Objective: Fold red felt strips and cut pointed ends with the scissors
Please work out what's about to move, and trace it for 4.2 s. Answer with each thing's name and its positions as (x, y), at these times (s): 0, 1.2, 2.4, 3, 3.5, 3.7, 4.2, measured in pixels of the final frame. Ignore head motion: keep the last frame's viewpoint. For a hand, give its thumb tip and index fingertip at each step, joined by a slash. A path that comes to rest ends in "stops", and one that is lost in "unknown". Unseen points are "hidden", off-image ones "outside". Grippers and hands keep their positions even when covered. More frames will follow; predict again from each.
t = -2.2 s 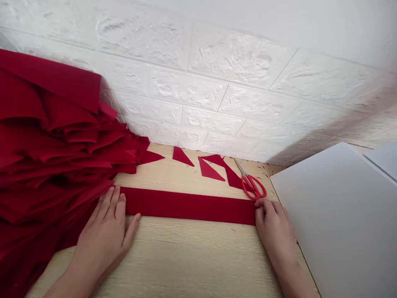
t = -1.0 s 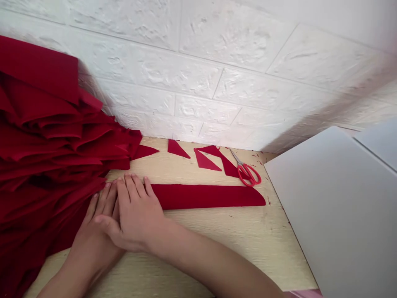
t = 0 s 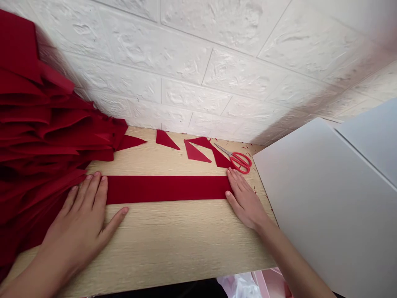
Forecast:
long red felt strip: (164, 189) (180, 187) (169, 183) stops
left hand: (121, 211)/(105, 177) (138, 186)/(161, 165) (229, 181)/(231, 176) (235, 172)/(230, 178) (232, 174)/(231, 179) (233, 174)/(230, 180) (231, 173)/(227, 180)
right hand: (226, 191)/(227, 169) (234, 186)/(235, 169) (253, 183)/(248, 180) (246, 174)/(240, 176) (243, 175)/(238, 175) stops

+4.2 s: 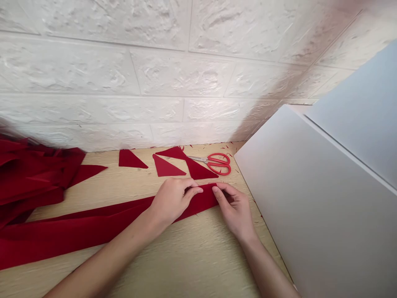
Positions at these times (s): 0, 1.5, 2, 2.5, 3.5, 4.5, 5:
left hand: (201, 187)/(199, 195) (202, 195)/(201, 191) (203, 197)/(205, 200) (207, 188)/(214, 187) (213, 191)/(216, 197) (208, 184)/(205, 187) (203, 182)/(202, 185)
right hand: (212, 187)/(208, 186) (217, 204)/(212, 203) (218, 203)/(212, 203) (217, 193)/(221, 183) (217, 194)/(219, 190) (213, 195)/(209, 199) (210, 197)/(212, 207)

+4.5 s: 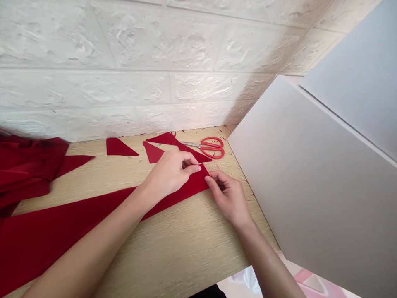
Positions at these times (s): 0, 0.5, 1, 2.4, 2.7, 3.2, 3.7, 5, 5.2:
long red felt strip: (105, 209) (106, 207) (93, 206) (79, 211) (81, 213) (83, 215) (84, 215) (112, 216) (107, 219)
left hand: (200, 167)/(198, 170) (196, 165)/(195, 168) (193, 158)/(194, 161) (183, 148)/(185, 153) (188, 155)/(191, 159) (193, 160)/(194, 164) (195, 162)/(193, 165) unknown
right hand: (206, 177)/(203, 181) (203, 179)/(205, 188) (211, 161)/(205, 160) (191, 161)/(204, 178) (195, 156)/(194, 166) (195, 149)/(197, 168) (195, 148)/(203, 170) (193, 153)/(196, 165) (191, 155)/(196, 166)

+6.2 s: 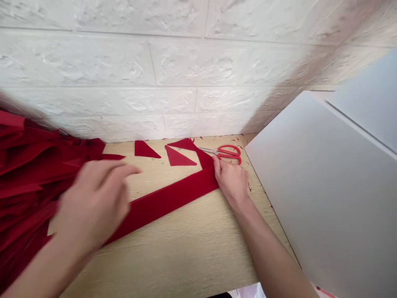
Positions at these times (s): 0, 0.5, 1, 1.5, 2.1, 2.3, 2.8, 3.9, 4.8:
long red felt strip: (149, 208) (143, 201) (141, 199) (137, 200) (133, 201) (150, 208) (150, 206) (155, 204) (150, 203)
red-handled scissors: (223, 153) (223, 153) (223, 153) (223, 153) (227, 157) (238, 156) (235, 147) (232, 151) (233, 161)
right hand: (215, 158)/(219, 170) (220, 155)/(219, 170) (224, 157)/(229, 175) (222, 161)/(222, 171) (231, 162)/(232, 162) (231, 156)/(231, 159) (216, 144)/(225, 148) (212, 150)/(223, 152) (229, 164)/(238, 170)

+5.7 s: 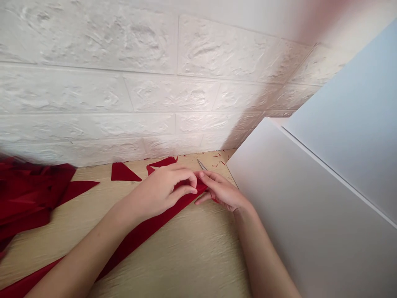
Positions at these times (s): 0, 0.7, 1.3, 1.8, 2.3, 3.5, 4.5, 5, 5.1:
long red felt strip: (130, 240) (134, 241) (132, 241) (130, 244) (130, 243) (122, 243) (119, 248) (109, 249) (105, 248)
left hand: (195, 185)/(193, 192) (194, 176)/(192, 181) (192, 173)/(189, 178) (191, 172)/(189, 175) (191, 173)/(192, 169) (184, 164)/(184, 168) (185, 169)/(186, 175) stops

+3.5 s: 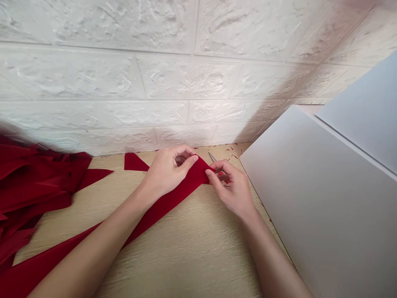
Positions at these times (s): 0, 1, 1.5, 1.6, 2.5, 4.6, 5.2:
long red felt strip: (136, 230) (134, 235) (125, 236) (122, 235) (71, 242) (126, 230) (107, 229)
left hand: (198, 156)/(197, 160) (199, 162)/(199, 167) (198, 160)/(197, 166) (199, 159)/(197, 165) (189, 161)/(190, 167) (67, 231)/(60, 240) (194, 180)/(193, 175)
right hand: (207, 170)/(207, 172) (204, 169)/(207, 182) (205, 170)/(205, 179) (202, 171)/(207, 182) (202, 176)/(198, 178) (194, 180)/(200, 191) (196, 179)/(198, 187)

